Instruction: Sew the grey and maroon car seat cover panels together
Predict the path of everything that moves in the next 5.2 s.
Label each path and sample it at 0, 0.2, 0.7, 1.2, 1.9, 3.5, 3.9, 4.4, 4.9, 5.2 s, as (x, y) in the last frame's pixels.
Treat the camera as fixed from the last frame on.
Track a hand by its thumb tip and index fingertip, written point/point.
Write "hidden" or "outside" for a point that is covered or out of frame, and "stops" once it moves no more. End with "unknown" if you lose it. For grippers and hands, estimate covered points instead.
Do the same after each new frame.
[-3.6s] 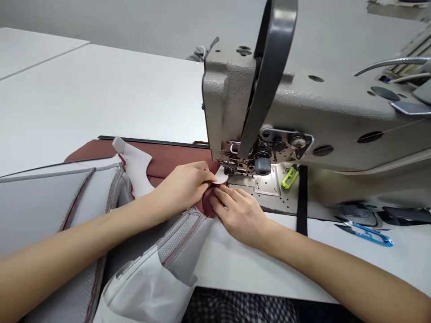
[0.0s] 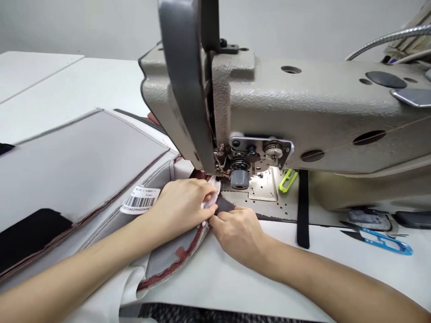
grey and maroon car seat cover: (88, 202) (91, 204) (90, 203) (89, 204) (89, 209) (85, 206) (88, 198) (105, 192) (109, 189) (102, 198)
left hand: (211, 201)/(211, 198) (205, 202)/(207, 208) (210, 193)/(207, 199) (212, 188)/(207, 196) (206, 218)/(212, 204) (195, 192)/(207, 197) (196, 191)/(206, 193) (188, 189)/(198, 196) unknown
right hand: (219, 222)/(216, 226) (218, 219)/(215, 222) (217, 209)/(216, 210) (221, 201)/(218, 206) (226, 203)/(217, 207) (214, 197)/(207, 200) (215, 197)/(210, 201) (213, 197)/(210, 205) (209, 193)/(205, 199) (209, 193)/(204, 197)

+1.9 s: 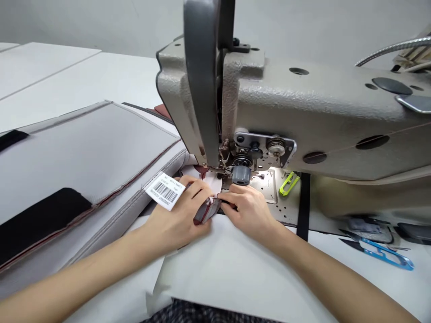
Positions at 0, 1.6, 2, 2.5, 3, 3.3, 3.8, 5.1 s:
grey and maroon car seat cover: (94, 193) (91, 189) (95, 182) (110, 178) (115, 176) (108, 183) (90, 188) (78, 190)
left hand: (205, 213)/(211, 200) (196, 187)/(207, 193) (197, 186)/(207, 189) (189, 184)/(198, 191) unknown
right hand: (226, 201)/(216, 204) (214, 193)/(207, 196) (215, 194)/(209, 198) (213, 194)/(209, 201) (210, 189)/(205, 195) (210, 189)/(204, 193) (213, 192)/(209, 195) (220, 199)/(215, 202)

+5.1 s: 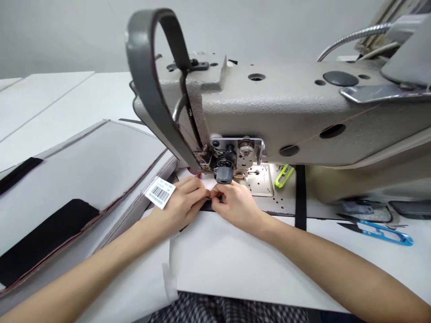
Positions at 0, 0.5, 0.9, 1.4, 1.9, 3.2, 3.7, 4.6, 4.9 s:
grey and maroon car seat cover: (88, 206) (102, 199) (107, 190) (106, 197) (102, 197) (101, 201) (106, 205) (89, 209) (93, 210)
left hand: (205, 196)/(209, 198) (205, 201)/(208, 204) (196, 206)/(212, 194) (202, 207)/(206, 196) (208, 196)/(208, 188) (198, 189)/(208, 189) (206, 184)/(211, 178) (199, 193)/(212, 193) (198, 192)/(211, 193)
right hand: (218, 198)/(214, 202) (225, 204)/(211, 201) (214, 206)/(207, 201) (212, 199)/(208, 199) (220, 192)/(215, 190) (226, 195)/(216, 189) (220, 186)/(216, 181) (227, 198)/(215, 192) (228, 198)/(216, 191)

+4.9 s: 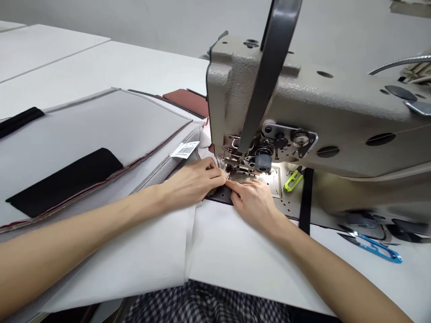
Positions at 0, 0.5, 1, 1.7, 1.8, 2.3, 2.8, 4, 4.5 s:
grey and maroon car seat cover: (104, 175) (105, 172) (108, 169) (107, 168) (105, 171) (70, 174) hidden hidden hidden
left hand: (211, 180)/(222, 183) (214, 177)/(220, 180) (219, 174)/(218, 178) (221, 174)/(221, 178) (219, 174)/(221, 177) (212, 168)/(215, 167) (42, 226)/(68, 228) outside outside
right hand: (238, 191)/(225, 183) (237, 187)/(226, 178) (236, 185)/(226, 181) (238, 186)/(227, 182) (238, 186)/(227, 182) (238, 185)/(227, 184) (204, 207)/(187, 195) outside/(49, 270) outside

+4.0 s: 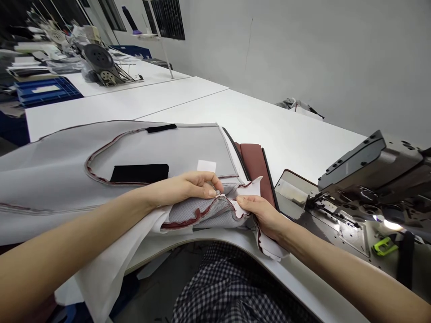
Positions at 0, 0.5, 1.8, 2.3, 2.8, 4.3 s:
grey and maroon car seat cover: (135, 184) (139, 183) (115, 194) (142, 199) (130, 213) outside
left hand: (220, 195)/(222, 194) (220, 209)/(222, 205) unknown
right hand: (236, 199)/(237, 212) (238, 232)/(230, 213) (221, 250)/(225, 268) (267, 188)/(265, 179) (215, 150)/(211, 150) (165, 255)/(168, 259)

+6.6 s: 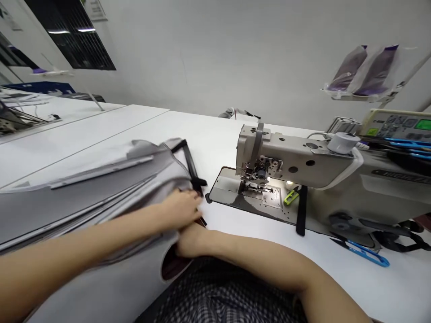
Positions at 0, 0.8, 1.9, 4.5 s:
grey and maroon car seat cover: (101, 220) (141, 198) (167, 180) (114, 231)
left hand: (204, 209)/(202, 207) (212, 187)/(212, 164) (234, 193)/(234, 190) unknown
right hand: (170, 250)/(166, 238) (215, 216)/(211, 214) (236, 215)/(230, 203) unknown

